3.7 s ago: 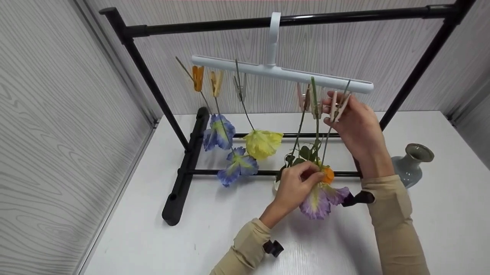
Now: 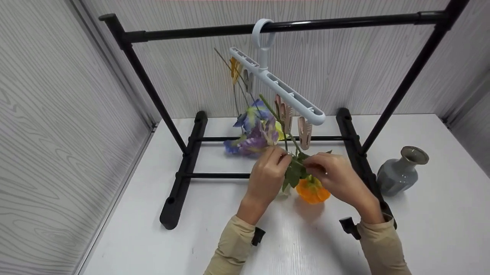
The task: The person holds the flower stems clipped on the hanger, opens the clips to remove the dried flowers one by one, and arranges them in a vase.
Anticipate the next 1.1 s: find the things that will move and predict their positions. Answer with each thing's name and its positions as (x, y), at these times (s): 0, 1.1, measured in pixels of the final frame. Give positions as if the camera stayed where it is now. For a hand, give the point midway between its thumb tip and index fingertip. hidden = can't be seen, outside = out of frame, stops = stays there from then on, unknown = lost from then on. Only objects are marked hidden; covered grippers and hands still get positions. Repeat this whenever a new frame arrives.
purple iris flower: (259, 139) (304, 189)
white rose with leafy stem: (289, 181) (305, 159)
left hand: (284, 152) (298, 139)
right hand: (303, 165) (348, 169)

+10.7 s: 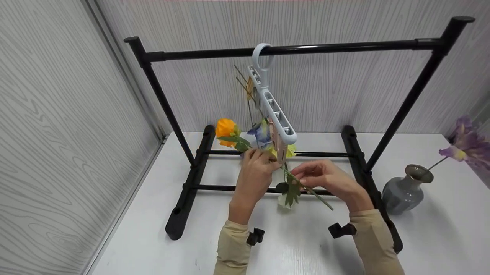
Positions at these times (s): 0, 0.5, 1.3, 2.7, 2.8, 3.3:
orange rose with leafy stem: (236, 140) (252, 129) (248, 156) (333, 151) (332, 144) (346, 109)
left hand: (273, 160) (285, 160) (285, 149) (278, 145) (278, 145) (268, 146)
right hand: (292, 175) (299, 184) (319, 196) (378, 172) (376, 168) (372, 155)

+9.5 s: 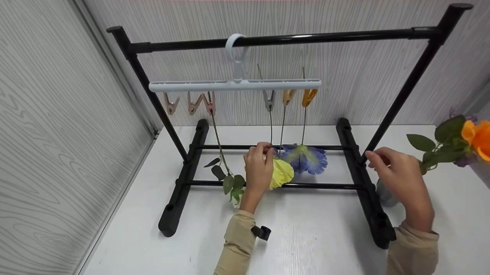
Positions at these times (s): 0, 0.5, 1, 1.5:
yellow iris flower: (279, 172) (281, 180) (281, 183) (281, 186)
left hand: (269, 144) (274, 151) (276, 154) (278, 156)
right hand: (363, 152) (342, 144) (319, 133) (292, 108)

